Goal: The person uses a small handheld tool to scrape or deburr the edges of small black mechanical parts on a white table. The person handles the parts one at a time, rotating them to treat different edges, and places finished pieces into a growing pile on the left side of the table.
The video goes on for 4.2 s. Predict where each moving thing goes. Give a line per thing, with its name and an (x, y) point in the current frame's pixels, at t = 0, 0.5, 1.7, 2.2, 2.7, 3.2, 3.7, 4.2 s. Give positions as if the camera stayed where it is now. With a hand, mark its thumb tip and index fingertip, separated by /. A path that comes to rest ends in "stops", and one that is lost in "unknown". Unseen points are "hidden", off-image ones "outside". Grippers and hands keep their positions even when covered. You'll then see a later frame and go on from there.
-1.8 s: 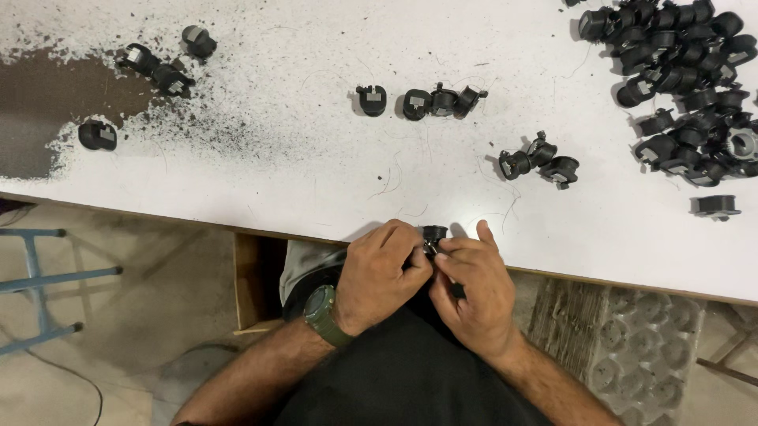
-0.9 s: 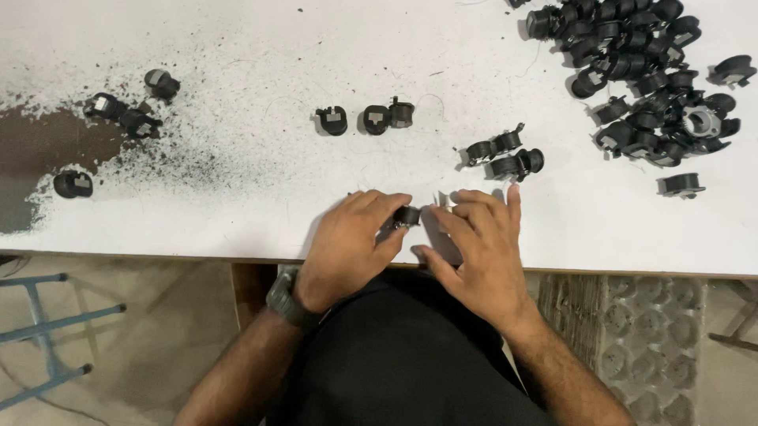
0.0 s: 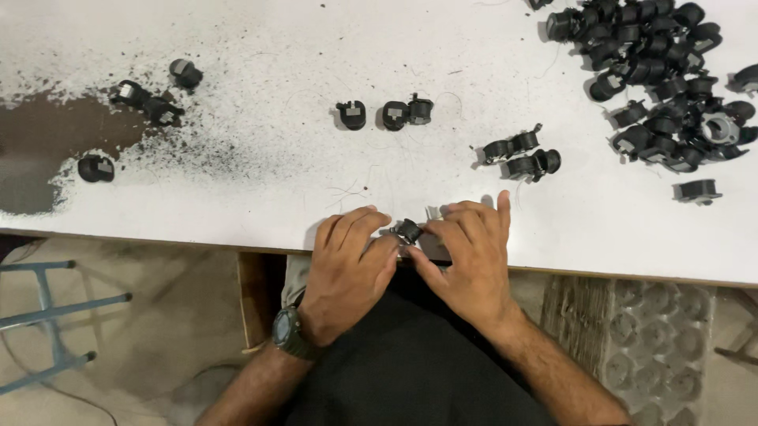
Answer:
small handheld scraping tool: (434, 214) (427, 261) (412, 264) (417, 274) (428, 212) (422, 221) (433, 214) (433, 267)
right hand: (416, 253)/(432, 230) (417, 260)/(419, 249) (413, 270)/(415, 267) (412, 269)/(407, 262) (409, 255)/(419, 225) (407, 259)/(415, 231) (417, 256)/(423, 228) (424, 264)/(425, 257)

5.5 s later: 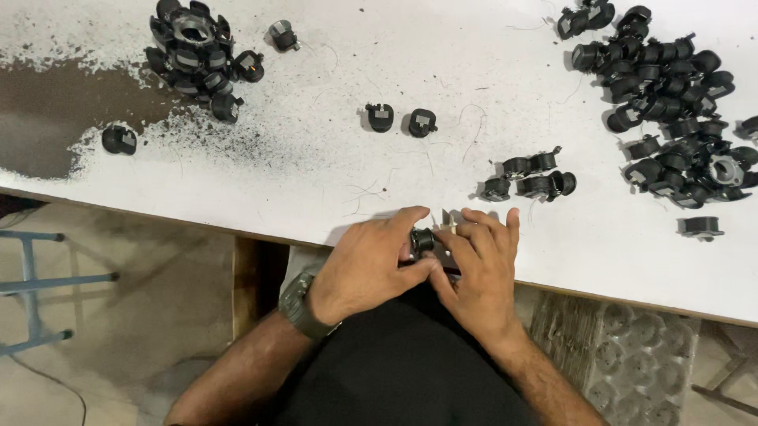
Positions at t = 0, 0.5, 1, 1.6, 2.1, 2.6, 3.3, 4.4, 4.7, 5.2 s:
small handheld scraping tool: (449, 221) (446, 218) (436, 263) (436, 270) (436, 269) (435, 278) (436, 218) (437, 231) stops
left hand: (429, 263)/(422, 213) (408, 254)/(416, 235) (406, 256)/(404, 240) (406, 256)/(406, 250) (400, 251)/(402, 246) (403, 253)/(403, 248) (402, 252)/(409, 244) (398, 255)/(400, 248) (405, 256)/(406, 252) (404, 249)/(404, 243)
right hand: (431, 257)/(436, 231) (416, 255)/(435, 228) (430, 266)/(439, 250) (424, 264)/(428, 256) (425, 264)/(431, 258) (426, 263)/(424, 259) (426, 259)/(426, 229) (414, 266)/(428, 245) stops

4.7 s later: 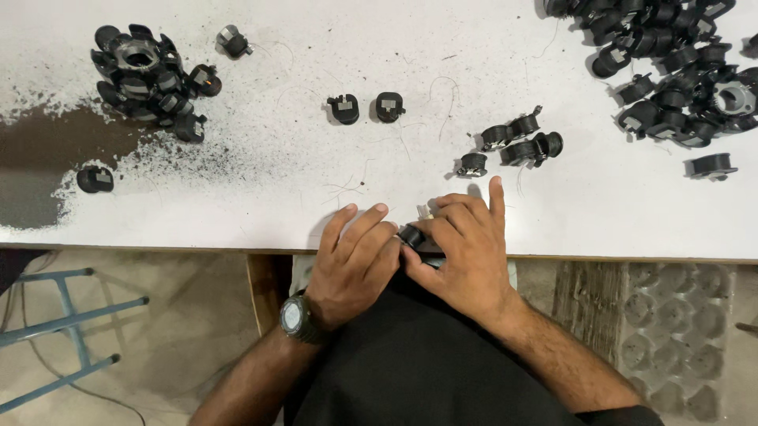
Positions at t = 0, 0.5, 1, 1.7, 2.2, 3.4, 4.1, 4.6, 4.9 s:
small handheld scraping tool: (425, 213) (424, 211) (429, 205) (437, 269) (441, 270) (450, 266) (451, 266) (472, 202) (444, 195)
black spool-shaped part: (411, 235) (409, 238) (413, 232) (419, 233) (421, 234) (428, 232) (430, 231) (447, 155) (447, 155)
black spool-shaped part: (388, 106) (388, 106) (388, 106) (388, 106) (388, 106) (388, 106) (388, 106) (395, 100) (415, 212)
left hand: (396, 244)/(395, 241) (392, 239)/(390, 233) (397, 243)/(398, 230) (406, 239)/(405, 239) (408, 239)/(407, 237) (413, 238)/(416, 238) (417, 237)/(421, 235) (385, 114)/(402, 97) (428, 228)/(412, 200)
right hand: (408, 251)/(419, 226) (412, 254)/(417, 229) (420, 250)/(419, 221) (426, 263)/(431, 257) (429, 262)/(430, 257) (439, 265)/(438, 254) (442, 263)/(444, 258) (477, 225)/(464, 212) (425, 245)/(435, 207)

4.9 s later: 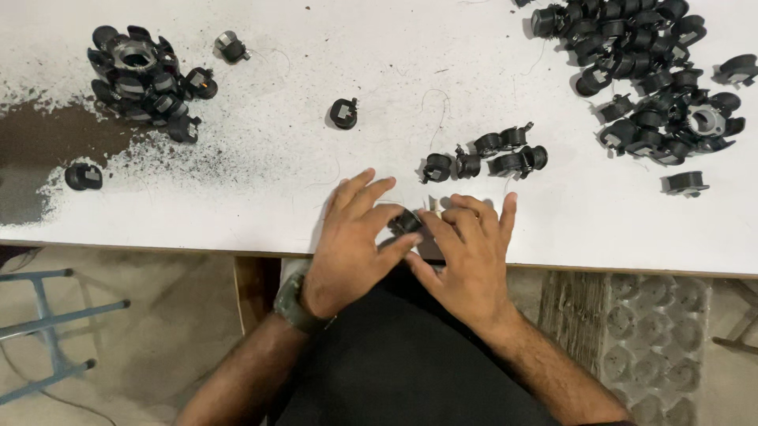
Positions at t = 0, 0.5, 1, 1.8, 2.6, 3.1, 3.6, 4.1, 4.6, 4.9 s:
small handheld scraping tool: (434, 206) (429, 214) (440, 253) (432, 264) (419, 273) (420, 239) (421, 206) (419, 213) (424, 210) (429, 270)
left hand: (417, 237)/(402, 209) (390, 254)/(390, 243) (412, 256)/(399, 236) (396, 249)/(395, 248) (394, 250)/(391, 247) (389, 252)/(389, 245) (388, 235)/(386, 222) (386, 253)/(387, 246) (385, 244)/(378, 244) (394, 249)/(386, 245)
right hand: (413, 254)/(424, 217) (412, 246)/(425, 223) (433, 257)/(442, 240) (418, 258)/(420, 247) (415, 263)/(417, 262) (413, 259)/(410, 255) (400, 245)/(408, 214) (402, 255)/(410, 224) (409, 255)/(416, 227) (417, 267)/(421, 253)

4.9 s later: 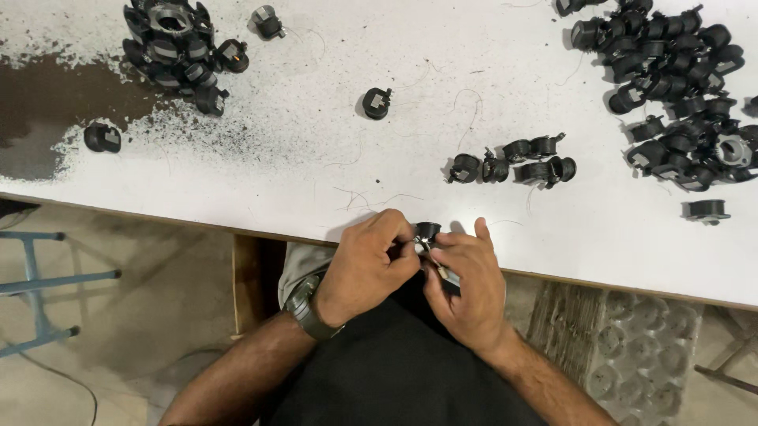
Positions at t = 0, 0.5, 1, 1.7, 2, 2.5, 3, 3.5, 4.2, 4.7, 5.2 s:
small handheld scraping tool: (443, 271) (466, 239) (456, 208) (450, 207) (439, 258) (440, 263) (437, 266) (435, 267) (437, 268) (443, 209) (437, 214)
black spool-shaped part: (426, 234) (453, 206) (486, 186) stops
black spool-shaped part: (375, 103) (375, 103) (409, 175) (427, 224) (423, 226) (423, 226) (421, 228) (419, 229) (418, 229) (420, 227) (418, 233)
left hand: (411, 246)/(403, 242) (413, 213)/(401, 211) (415, 194)/(398, 171) (414, 245)/(411, 232) (403, 243)/(404, 232) (410, 242)/(413, 229) (404, 248)/(403, 245) (400, 244)/(401, 241) (400, 246)/(400, 244) (394, 228)/(406, 211) (388, 241)/(402, 210)
right hand: (430, 267)/(437, 253) (455, 227)/(460, 214) (428, 247)/(443, 215) (426, 247)/(442, 217) (431, 256)/(442, 245) (424, 255)/(430, 243) (422, 256)/(429, 247) (424, 258)/(430, 250) (426, 254)/(425, 249) (419, 244)/(432, 215) (414, 251)/(426, 223)

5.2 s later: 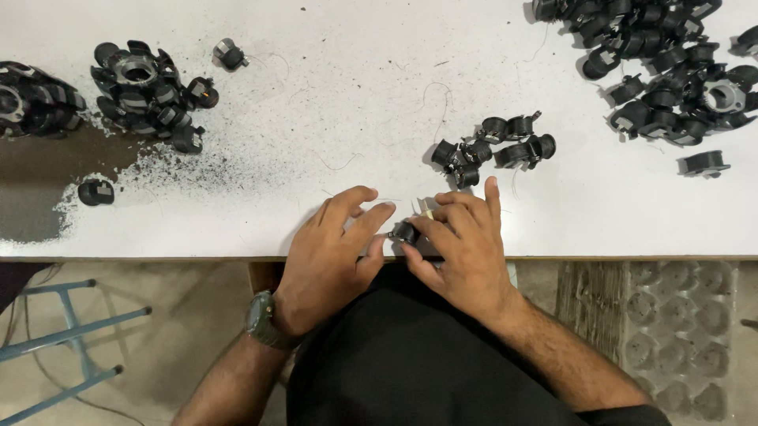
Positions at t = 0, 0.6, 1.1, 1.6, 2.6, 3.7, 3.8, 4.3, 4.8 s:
small handheld scraping tool: (424, 209) (422, 213) (409, 217) (414, 216) (418, 217) (429, 206) stops
left hand: (378, 245)/(385, 212) (383, 244)/(382, 232) (390, 248)/(397, 239) (388, 248)/(385, 233) (385, 241)/(380, 243) (393, 243)/(388, 236) (390, 239)/(387, 236) (393, 245)/(390, 218) (392, 241)/(395, 213)

